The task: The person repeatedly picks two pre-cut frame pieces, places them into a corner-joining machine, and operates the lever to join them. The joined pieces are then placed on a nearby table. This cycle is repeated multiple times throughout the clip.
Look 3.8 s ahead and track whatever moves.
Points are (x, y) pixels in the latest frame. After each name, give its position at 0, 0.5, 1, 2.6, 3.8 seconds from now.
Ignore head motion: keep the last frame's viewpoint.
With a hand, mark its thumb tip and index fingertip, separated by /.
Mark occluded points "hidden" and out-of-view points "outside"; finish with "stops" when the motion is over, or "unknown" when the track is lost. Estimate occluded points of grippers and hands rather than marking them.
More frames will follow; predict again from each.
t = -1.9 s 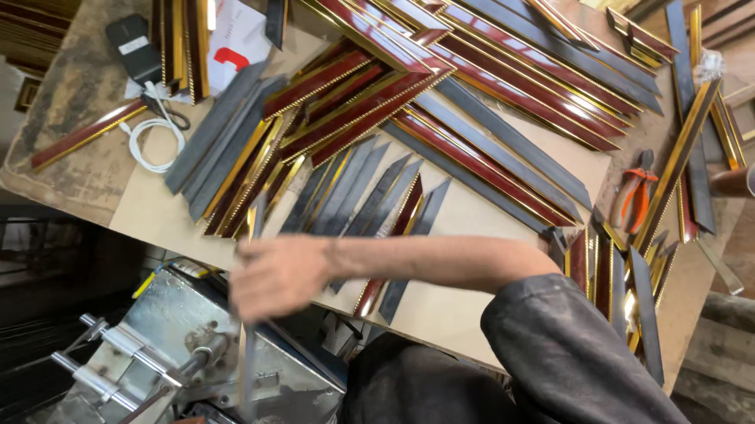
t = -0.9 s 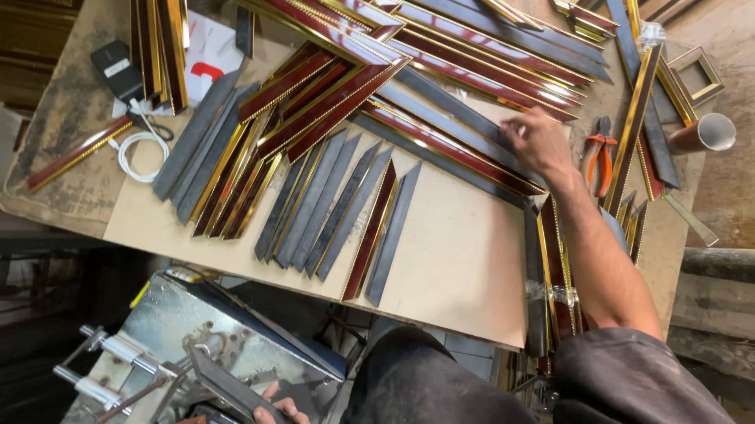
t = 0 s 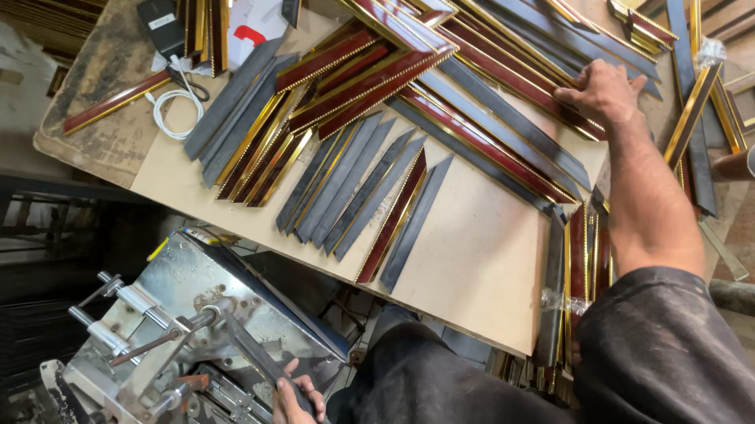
short red-and-gold frame piece: (267, 362) (280, 374) outside (224, 421) (223, 406)
long red-and-gold frame piece: (521, 54) (535, 51) hidden hidden (286, 351)
left hand: (278, 381)/(293, 365) (287, 386)/(300, 370) outside (236, 409)/(212, 408) (237, 401)/(210, 402)
right hand: (550, 95)/(577, 85) (566, 104)/(584, 91) unknown

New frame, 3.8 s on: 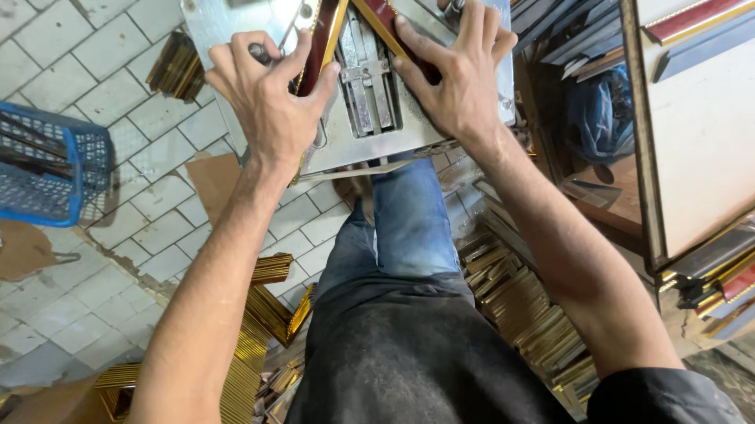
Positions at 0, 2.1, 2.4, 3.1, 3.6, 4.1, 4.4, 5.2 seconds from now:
short red-and-gold frame piece: (316, 65) hidden hidden hidden hidden (323, 342) (292, 286) (346, 278)
long red-and-gold frame piece: (425, 68) (362, 166) (383, 157) (403, 145) (429, 174) (275, 174) (257, 140) (296, 127)
short red-and-gold frame piece: outside outside (751, 265) outside outside (613, 172) (453, 88) (431, 38)
left hand: (331, 74)/(310, 42) (362, 154)/(366, 132) (373, 134)/(374, 113) (401, 128)/(397, 112) (425, 160)/(424, 147) (294, 176)/(254, 141) (279, 156)/(262, 111) (325, 126)/(293, 87)
right hand: (403, 66)/(408, 27) (747, 272)/outside (718, 289)/(727, 291) outside (730, 250)/(752, 256) outside (444, 119)/(450, 66) (443, 81)/(441, 52)

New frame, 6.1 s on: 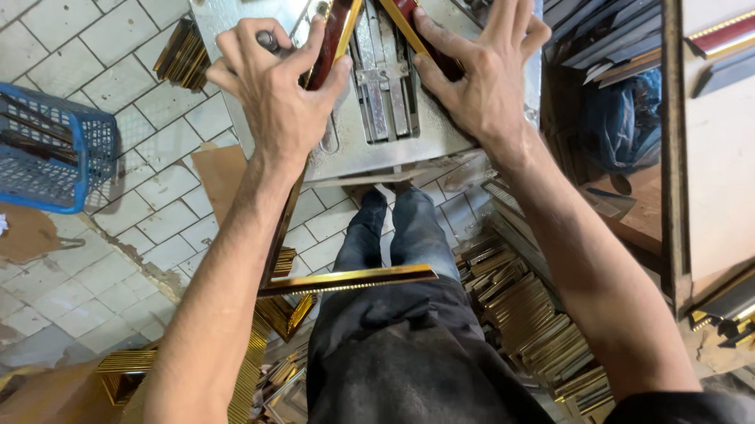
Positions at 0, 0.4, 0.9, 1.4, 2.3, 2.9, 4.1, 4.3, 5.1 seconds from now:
long red-and-gold frame piece: (307, 106) (313, 107) (319, 110) (318, 108) (314, 107) (304, 212) outside outside outside
short red-and-gold frame piece: (439, 57) (434, 56) (431, 69) (434, 64) (438, 44) (464, 231) outside outside outside
left hand: (345, 70)/(324, 35) (346, 75)/(323, 36) (354, 91)/(328, 55) (354, 89)/(329, 51) (358, 67)/(326, 6) (279, 226)/(234, 194) (358, 93)/(344, 70) unknown
right hand: (421, 69)/(425, 22) (424, 72)/(428, 27) (424, 88)/(429, 48) (413, 78)/(423, 33) (418, 60)/(432, 15) (492, 149)/(481, 121) outside outside outside

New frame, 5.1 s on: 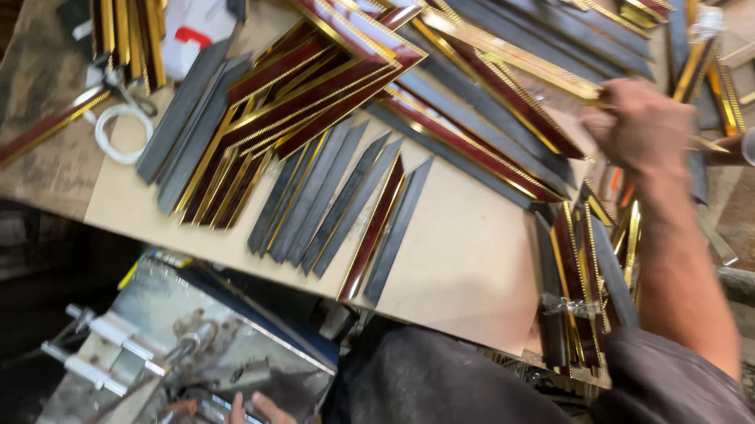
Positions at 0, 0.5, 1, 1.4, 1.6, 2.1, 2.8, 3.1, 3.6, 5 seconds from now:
long red-and-gold frame piece: (549, 73) (641, 141) (598, 104) (578, 133) (582, 132) (594, 147) (508, 171) (452, 277) (303, 359) (283, 361)
short red-and-gold frame piece: (201, 165) (201, 165) (201, 165) (201, 165) (205, 148) (176, 137) outside outside outside outside
left hand: (240, 391)/(227, 389) (312, 217)/(284, 199) (295, 200)/(276, 191) (241, 197)/(202, 180) (215, 184)/(185, 172) (173, 194)/(171, 197) outside outside outside (242, 409)/(208, 412)
right hand: (591, 113)/(607, 100) (624, 152)/(615, 155) (580, 164)/(578, 162) (564, 164)/(563, 151) (564, 161)/(564, 156) (576, 159)/(575, 169) (504, 133)/(497, 150) (454, 290)/(445, 258) (343, 375)/(321, 366) (277, 376)/(263, 360)

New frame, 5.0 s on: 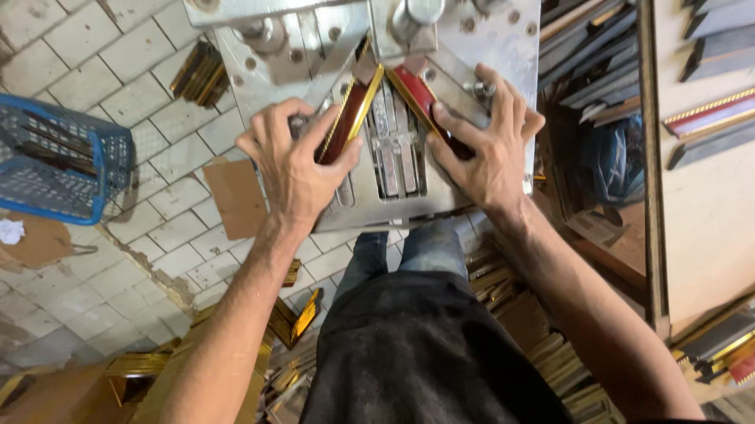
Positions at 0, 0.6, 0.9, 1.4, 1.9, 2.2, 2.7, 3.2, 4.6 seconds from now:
long red-and-gold frame piece: (454, 139) (450, 131) (455, 122) (455, 121) (455, 137) (458, 142) (453, 132) (485, 200) (484, 177)
short red-and-gold frame piece: (343, 124) (348, 118) (348, 115) (348, 126) (352, 127) (351, 129) (351, 119) (350, 197) hidden
left hand: (359, 143)/(335, 109) (362, 135)/(342, 102) (362, 127)/(342, 93) (367, 124)/(346, 91) (369, 135)/(345, 110) (366, 139)/(345, 107) (368, 129)/(344, 100) (360, 191)/(337, 167) (483, 169)/(475, 158)
right hand: (429, 147)/(437, 116) (427, 138)/(436, 104) (432, 126)/(441, 94) (432, 123)/(443, 92) (428, 141)/(439, 106) (428, 142)/(439, 107) (427, 133)/(436, 98) (508, 251)/(520, 218) outside

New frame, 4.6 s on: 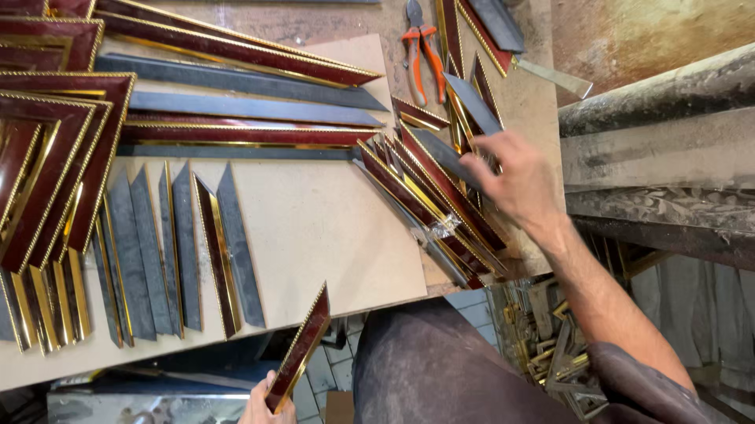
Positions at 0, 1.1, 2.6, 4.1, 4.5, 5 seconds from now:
long red-and-gold frame piece: (291, 365) (306, 398) outside outside outside outside
short red-and-gold frame piece: (474, 108) (459, 138) outside (229, 419) outside (220, 419)
left hand: (280, 374)/(271, 376) (296, 393)/(292, 400) outside outside outside outside
right hand: (468, 162)/(478, 137) (466, 149)/(476, 132) outside (235, 423)/(211, 419) outside (234, 418)/(212, 414)

